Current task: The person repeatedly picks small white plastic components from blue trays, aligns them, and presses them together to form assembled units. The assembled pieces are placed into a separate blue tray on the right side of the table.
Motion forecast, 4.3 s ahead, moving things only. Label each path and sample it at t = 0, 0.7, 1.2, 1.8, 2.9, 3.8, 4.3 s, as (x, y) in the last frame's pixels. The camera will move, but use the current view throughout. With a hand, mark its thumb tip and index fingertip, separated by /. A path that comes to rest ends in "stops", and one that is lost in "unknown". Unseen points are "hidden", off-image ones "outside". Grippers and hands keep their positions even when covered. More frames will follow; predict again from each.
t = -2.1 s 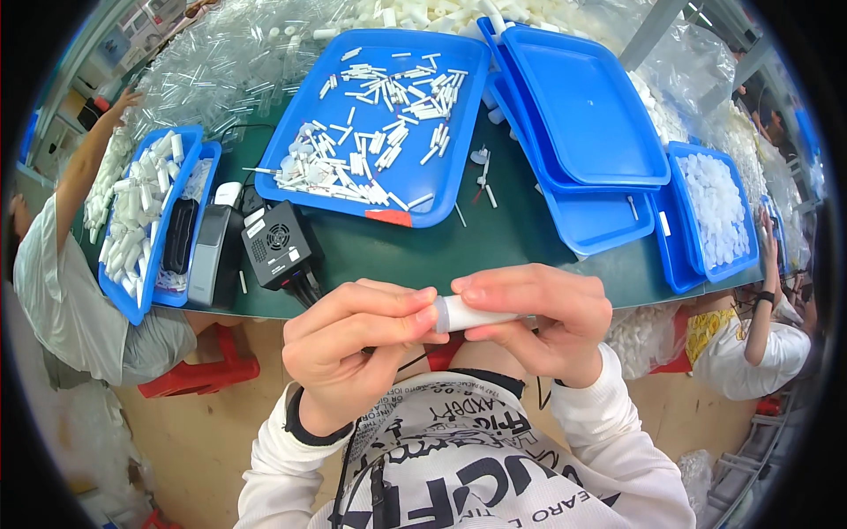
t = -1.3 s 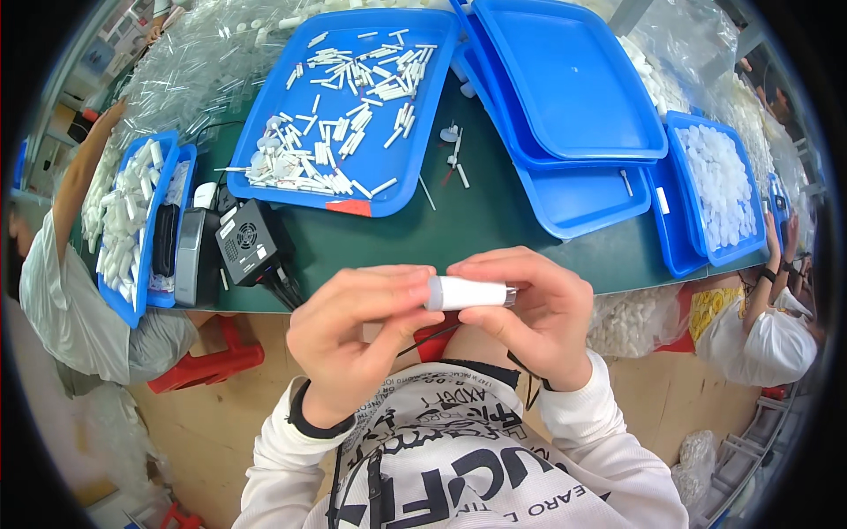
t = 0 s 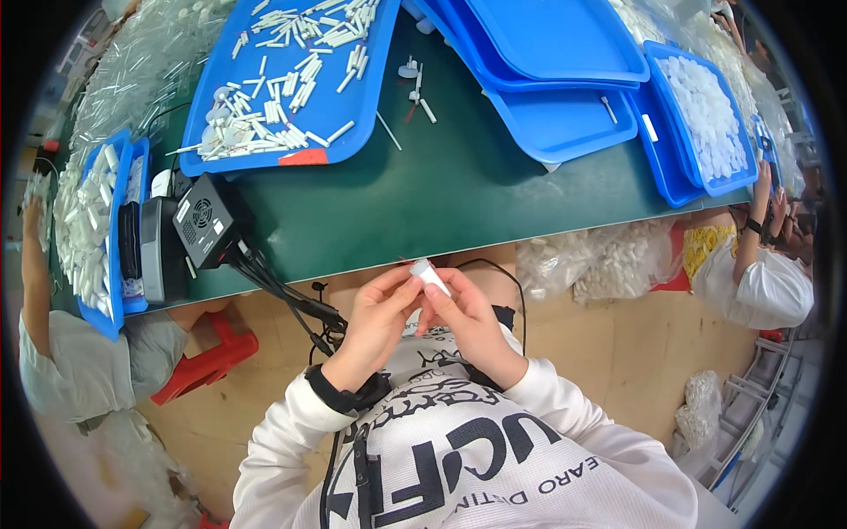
left hand: (413, 280)/(428, 267) (409, 281)/(429, 275) (410, 269)/(423, 280) (415, 286)/(424, 278) (409, 272)/(411, 276) (412, 279)/(410, 277) (414, 297)/(409, 271)
right hand: (433, 285)/(418, 283) (422, 292)/(424, 287) (425, 276)/(407, 301) (433, 288)/(406, 296) (432, 290)/(410, 318) (434, 290)/(413, 322) (429, 312)/(423, 308)

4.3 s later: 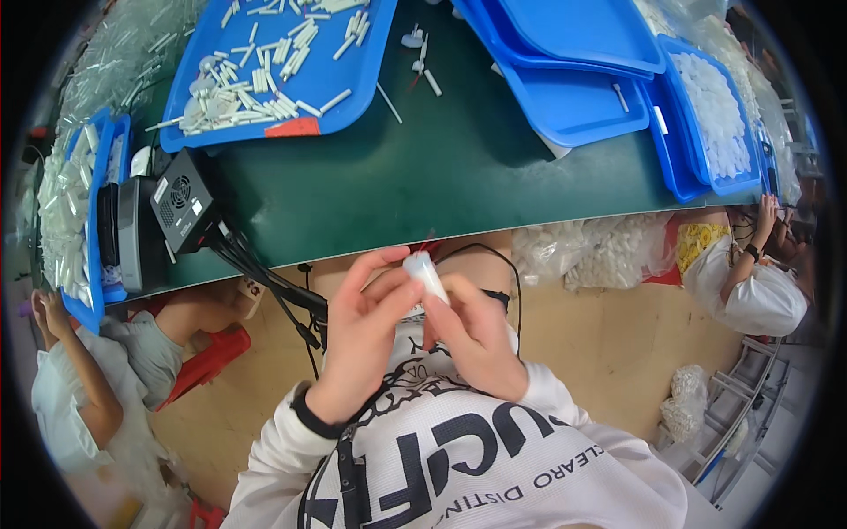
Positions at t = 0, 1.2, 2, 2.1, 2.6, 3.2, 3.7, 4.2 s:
assembled white cartridge with grey cap: (427, 278) (554, 258) hidden hidden hidden hidden hidden hidden
left hand: (412, 285)/(406, 256) (445, 367)/(425, 249) (231, 238)/(235, 172) (226, 211)/(219, 153) (272, 77)/(262, 60) (224, 102)/(221, 84) (231, 93)/(232, 81) (201, 27)/(197, 13)
right hand: (428, 301)/(419, 296) (586, 277)/(583, 263) (599, 260)/(595, 258) (579, 267)/(573, 268) (385, 102)/(415, 101) (264, 8)/(264, 12) outside unknown

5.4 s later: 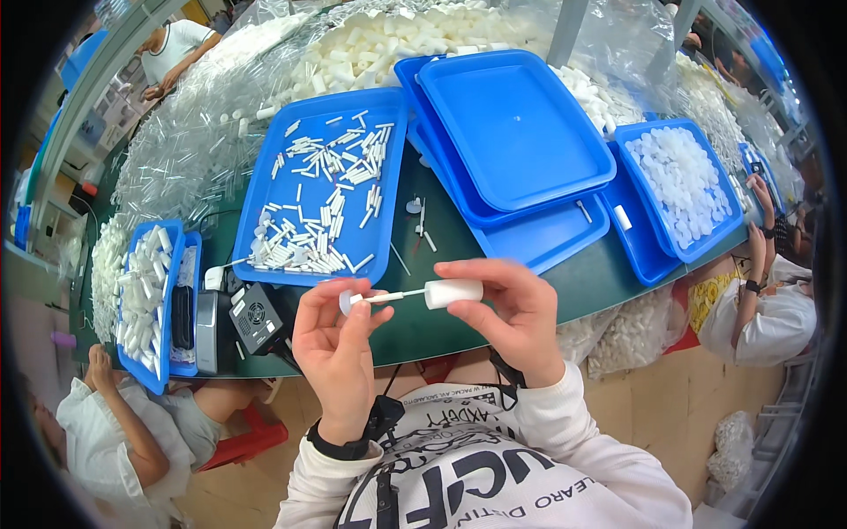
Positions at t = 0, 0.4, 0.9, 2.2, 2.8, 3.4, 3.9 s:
grey cap with wired wick and rod: (360, 302) (358, 319) (394, 334) (243, 363) (244, 356) (321, 351) (350, 343)
white foam cylinder: (454, 292) (453, 309) (436, 329) (257, 344) (255, 334) (351, 332) (384, 331)
clear plastic tube: hidden hidden hidden hidden (215, 166) (409, 315) (442, 318)
left hand: (358, 304)/(346, 281) (364, 325)/(345, 304) (394, 346)/(383, 316) (259, 364)/(238, 343) (260, 351)/(242, 335) (357, 352)/(333, 337) (386, 349)/(370, 326)
right hand: (453, 310)/(452, 274) (454, 324)/(458, 293) (442, 342)/(439, 314) (237, 198)/(229, 195) (214, 171)/(212, 165) (411, 333)/(404, 293) (437, 332)/(426, 320)

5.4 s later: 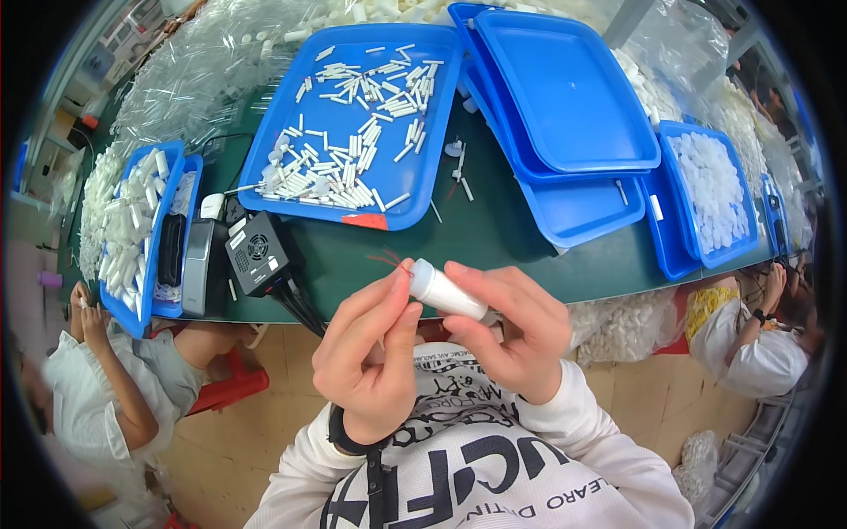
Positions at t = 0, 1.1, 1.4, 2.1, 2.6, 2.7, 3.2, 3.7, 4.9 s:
grey cap with wired wick and rod: (421, 278) (433, 330) (432, 334) (453, 344) (456, 325) (456, 327) (457, 335) (456, 334) (455, 323)
white foam cylinder: (454, 298) (466, 328) (467, 333) (465, 359) (459, 343) (457, 345) (465, 342) (452, 353) (453, 348)
clear plastic tube: (462, 302) (474, 328) (477, 333) (467, 362) (459, 348) (457, 349) (466, 344) (452, 357) (453, 353)
left hand: (408, 307)/(403, 276) (428, 341)/(426, 317) (429, 349)/(429, 324) (450, 375)/(440, 322) (450, 335)/(463, 328) (449, 337)/(463, 331) (448, 346)/(462, 335) (447, 338)/(457, 341) (447, 326)/(458, 335)
right hand: (449, 317)/(454, 264) (470, 341)/(467, 310) (470, 349)/(462, 326) (466, 368)/(457, 354) (463, 335)/(442, 351) (464, 337)/(441, 352) (465, 340)/(453, 347) (462, 336)/(433, 348) (469, 325)/(431, 353)

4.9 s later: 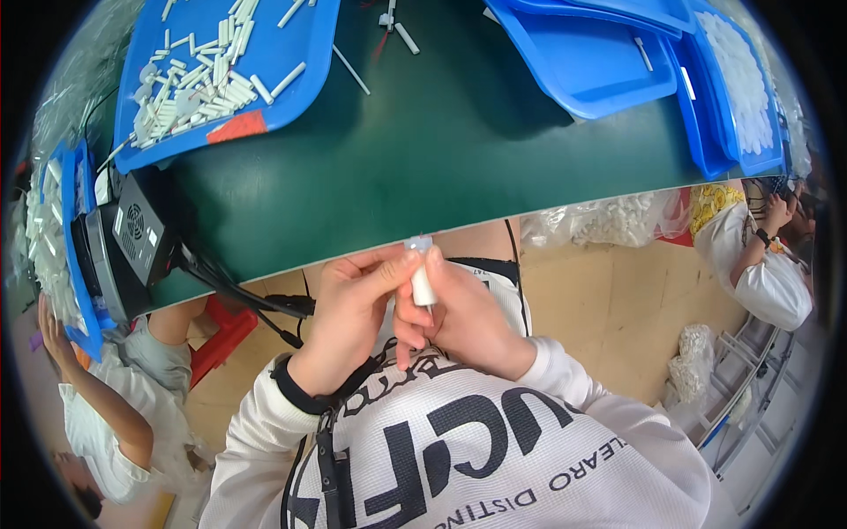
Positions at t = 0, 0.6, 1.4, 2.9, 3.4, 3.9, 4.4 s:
grey cap with wired wick and rod: (420, 245) (419, 248) (417, 274) hidden hidden hidden hidden
white foam cylinder: (422, 282) (422, 278) (433, 314) hidden hidden hidden hidden
clear plastic tube: (423, 288) (424, 286) (436, 324) hidden hidden hidden hidden
left hand: (408, 252)/(428, 259) (405, 261)/(417, 248) (432, 329)/(390, 278) (169, 98)/(169, 68) (197, 96)/(197, 59) (172, 125)/(186, 95) (77, 195)/(55, 185)
right hand: (441, 246)/(393, 294) (431, 273)/(398, 294) (448, 346)/(445, 318) (648, 204)/(644, 222) (552, 337)/(574, 302) outside (119, 54)/(123, 47)

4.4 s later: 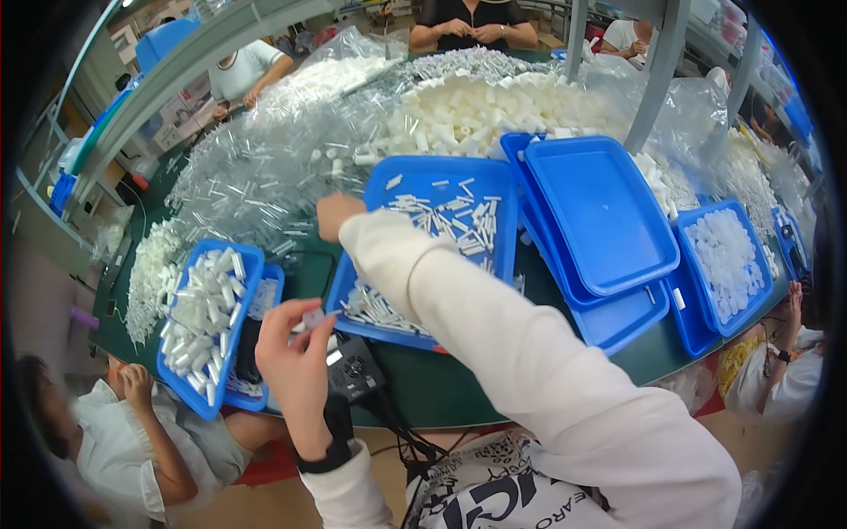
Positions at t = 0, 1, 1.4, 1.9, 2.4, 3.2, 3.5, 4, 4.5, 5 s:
grey cap with wired wick and rod: (314, 319) (354, 342) (449, 362) (504, 376) (518, 376) (543, 395) (548, 411) (535, 408) (522, 397) (524, 404)
white foam cylinder: hidden hidden (565, 330) (588, 359) (594, 363) (574, 391) (575, 409) (562, 396) (548, 389) (550, 396)
clear plastic tube: hidden hidden hidden hidden hidden (609, 390) (615, 409) (613, 392) (594, 392) (590, 398)
left hand: (331, 326)/(314, 307) (362, 355)/(336, 336) (450, 380)/(429, 356) (501, 391)/(494, 365) (512, 388)/(511, 364) (545, 406)/(541, 376) (552, 423)/(547, 392) (547, 421)/(541, 387) (542, 405)/(541, 386) (544, 408)/(544, 396)
right hand: (325, 225)/(324, 219) (459, 131)/(468, 125) (572, 332)/(566, 302) (592, 377)/(599, 349) (591, 380)/(600, 354) (573, 401)/(578, 375) (570, 422)/(578, 391) (592, 400)/(596, 366) (581, 403)/(586, 380) (575, 404)/(580, 386)

